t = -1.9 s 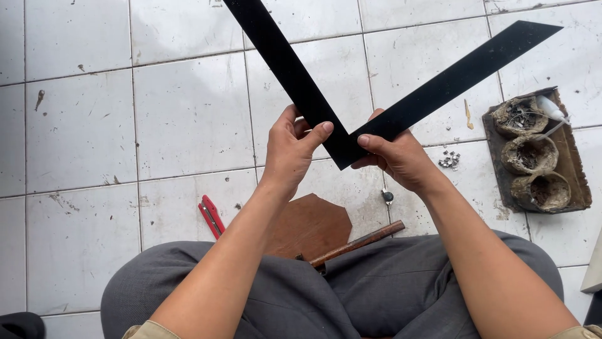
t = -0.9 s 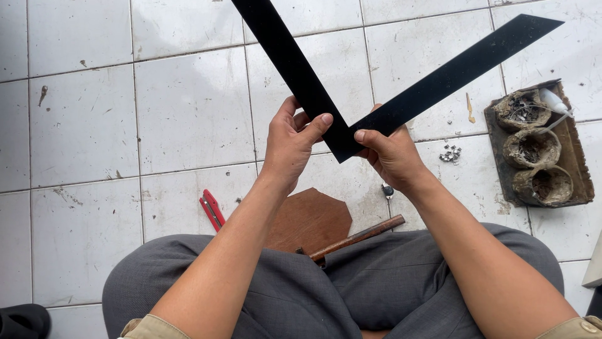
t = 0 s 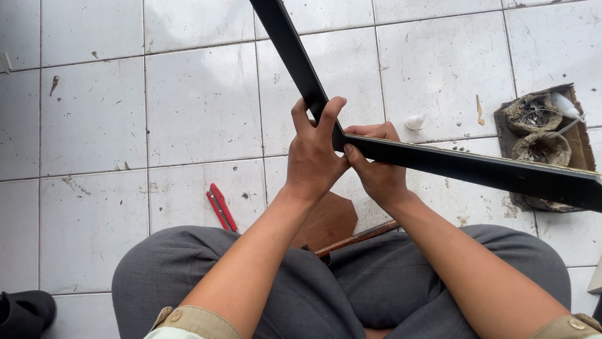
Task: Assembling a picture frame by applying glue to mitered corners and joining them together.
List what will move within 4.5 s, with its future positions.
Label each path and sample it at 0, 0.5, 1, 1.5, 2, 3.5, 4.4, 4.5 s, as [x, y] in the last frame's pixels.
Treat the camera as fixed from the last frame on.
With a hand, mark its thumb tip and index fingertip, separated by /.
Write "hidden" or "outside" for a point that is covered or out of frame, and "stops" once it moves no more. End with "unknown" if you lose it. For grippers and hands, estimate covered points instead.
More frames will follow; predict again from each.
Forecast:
black L-shaped frame half: [339, 137] [336, 139] [336, 138] [335, 138] [331, 137] [347, 158] stops
small white glue bottle: [414, 122] [414, 122] [414, 122] [414, 122] hidden [386, 153] stops
left hand: [343, 148]/[342, 96] [335, 149]/[341, 110] [337, 152]/[339, 111] [339, 149]/[340, 112] [333, 149]/[335, 112] [340, 165]/[360, 137] stops
right hand: [345, 144]/[362, 144] [342, 149]/[358, 147] [343, 147]/[356, 148] [343, 147]/[361, 127] [381, 149]/[367, 111] [373, 165]/[375, 160] [377, 162]/[380, 160] [377, 162]/[380, 160]

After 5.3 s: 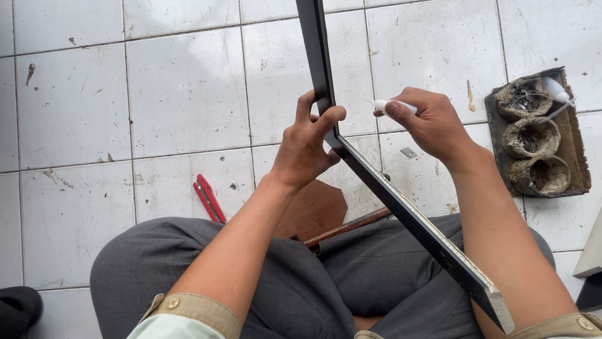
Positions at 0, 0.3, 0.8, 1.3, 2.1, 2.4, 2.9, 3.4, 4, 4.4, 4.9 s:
black L-shaped frame half: [334, 138] [334, 138] [329, 135] [322, 128] [334, 132] [340, 136] [341, 138] [341, 135] [341, 139] stops
small white glue bottle: [395, 107] [401, 93] [402, 107] stops
left hand: [332, 148]/[344, 117] [330, 148]/[343, 115] [326, 145]/[337, 112] [322, 135]/[324, 98] [360, 138]/[332, 88] [321, 103]/[334, 86] [334, 105]/[336, 89] [368, 154]/[333, 95] [331, 105]/[338, 95] [371, 151]/[335, 103] [327, 103]/[335, 99]
right hand: [384, 104]/[380, 110] [397, 99]/[399, 88] [422, 120]/[429, 90] [336, 143]/[329, 120] [355, 125]/[357, 134] [365, 121]/[355, 129] [365, 119]/[355, 131] [363, 124]/[361, 134] [363, 125]/[358, 134] [367, 125]/[366, 136] [363, 125]/[358, 133]

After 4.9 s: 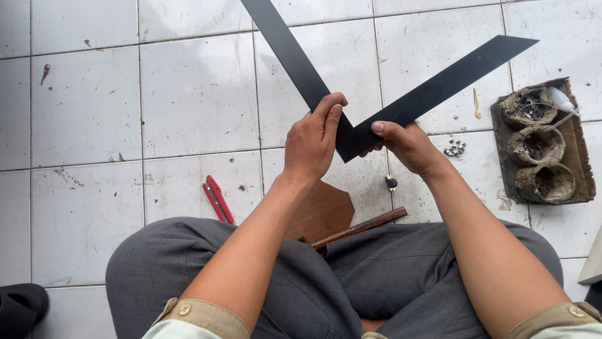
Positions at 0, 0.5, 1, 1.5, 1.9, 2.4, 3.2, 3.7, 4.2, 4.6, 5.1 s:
black L-shaped frame half: [350, 143] [353, 142] [354, 139] [363, 120] [374, 113] [342, 115] [343, 127] stops
small white glue bottle: [412, 112] [412, 112] [412, 112] [412, 112] [412, 112] [412, 112] [374, 136] [375, 136] [374, 135] [374, 134] [392, 116]
left hand: [339, 107]/[345, 104] [336, 104]/[347, 96] [345, 109]/[347, 84] [372, 130]/[366, 90] [392, 146]/[373, 87] [314, 114]/[299, 95] [295, 118]/[281, 126] stops
right hand: [371, 130]/[366, 137] [376, 127]/[369, 133] [379, 123]/[375, 129] [355, 118]/[360, 126] [363, 134]/[380, 148] [423, 113]/[442, 77] [367, 150]/[373, 151] [365, 147]/[373, 150] [368, 145]/[367, 142] [368, 144]/[367, 141] [381, 116]/[380, 122]

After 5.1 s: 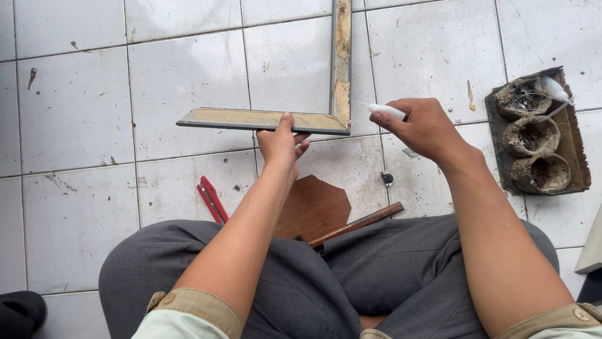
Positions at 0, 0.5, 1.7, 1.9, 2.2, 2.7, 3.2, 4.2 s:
black L-shaped frame half: [339, 123] [339, 119] [366, 112] [360, 124] [364, 124] [374, 109] [369, 113] [362, 118]
small white glue bottle: [387, 111] [413, 107] stops
left hand: [289, 115]/[275, 127] [286, 113]/[275, 127] [306, 89]/[300, 100] [315, 90]/[322, 96] [325, 92]/[322, 98] [358, 119]/[352, 99] [365, 127]/[348, 107] [361, 134]/[347, 110]
right hand: [376, 111]/[376, 118] [403, 112]/[406, 99] [391, 92]/[379, 82] [384, 99]/[366, 89] [382, 99]/[364, 89] [391, 94]/[371, 84] [385, 97]/[364, 89] [378, 100]/[360, 94]

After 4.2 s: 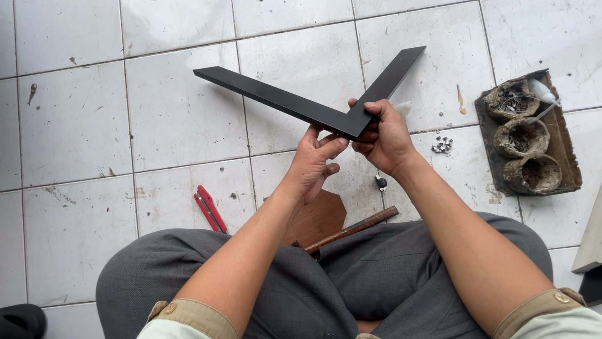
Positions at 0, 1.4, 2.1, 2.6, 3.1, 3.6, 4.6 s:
black L-shaped frame half: [353, 124] [330, 128] [329, 120] stops
black mitered frame strip: [591, 286] [591, 286] [591, 286] [591, 286] [591, 286] [591, 286] [470, 147]
frame strip with protective film: [590, 239] [590, 239] [590, 239] [590, 239] [590, 239] [590, 239] [396, 97]
left hand: [351, 141]/[337, 117] [307, 124]/[308, 127] [305, 175]/[299, 173] [318, 226]/[313, 218] [359, 247]/[361, 223] outside [461, 163]/[419, 142]
right hand: [367, 107]/[349, 101] [343, 115]/[338, 137] [328, 170]/[331, 162] [354, 207]/[354, 200] [494, 225]/[486, 213] [575, 256]/outside [517, 236]/[485, 219]

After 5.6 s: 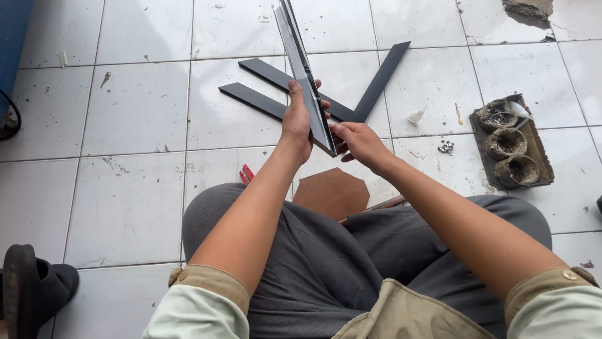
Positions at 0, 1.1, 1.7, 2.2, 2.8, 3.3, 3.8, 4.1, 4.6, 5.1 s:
black mitered frame strip: [268, 105] [268, 105] [268, 105] [268, 105] [268, 105] [283, 119] [297, 134] stops
frame strip with protective film: [305, 75] [346, 131] [358, 129] [349, 106] [352, 97] [399, 112] [386, 105] [383, 108] [379, 107] [378, 107]
left hand: [290, 84]/[320, 84] [347, 119]/[363, 139] [360, 111]/[380, 137] [366, 108]/[372, 107] [358, 98]/[356, 105] [329, 154]/[335, 135] [352, 158]/[354, 140] [355, 158]/[355, 140] stops
right hand: [335, 129]/[328, 138] [369, 145]/[360, 136] [367, 127]/[371, 130] [356, 138]/[356, 159] [363, 131]/[356, 135] [381, 135]/[378, 143] [378, 131]/[385, 134] [375, 137]/[381, 139] [377, 136]/[381, 151] [374, 136]/[383, 151]

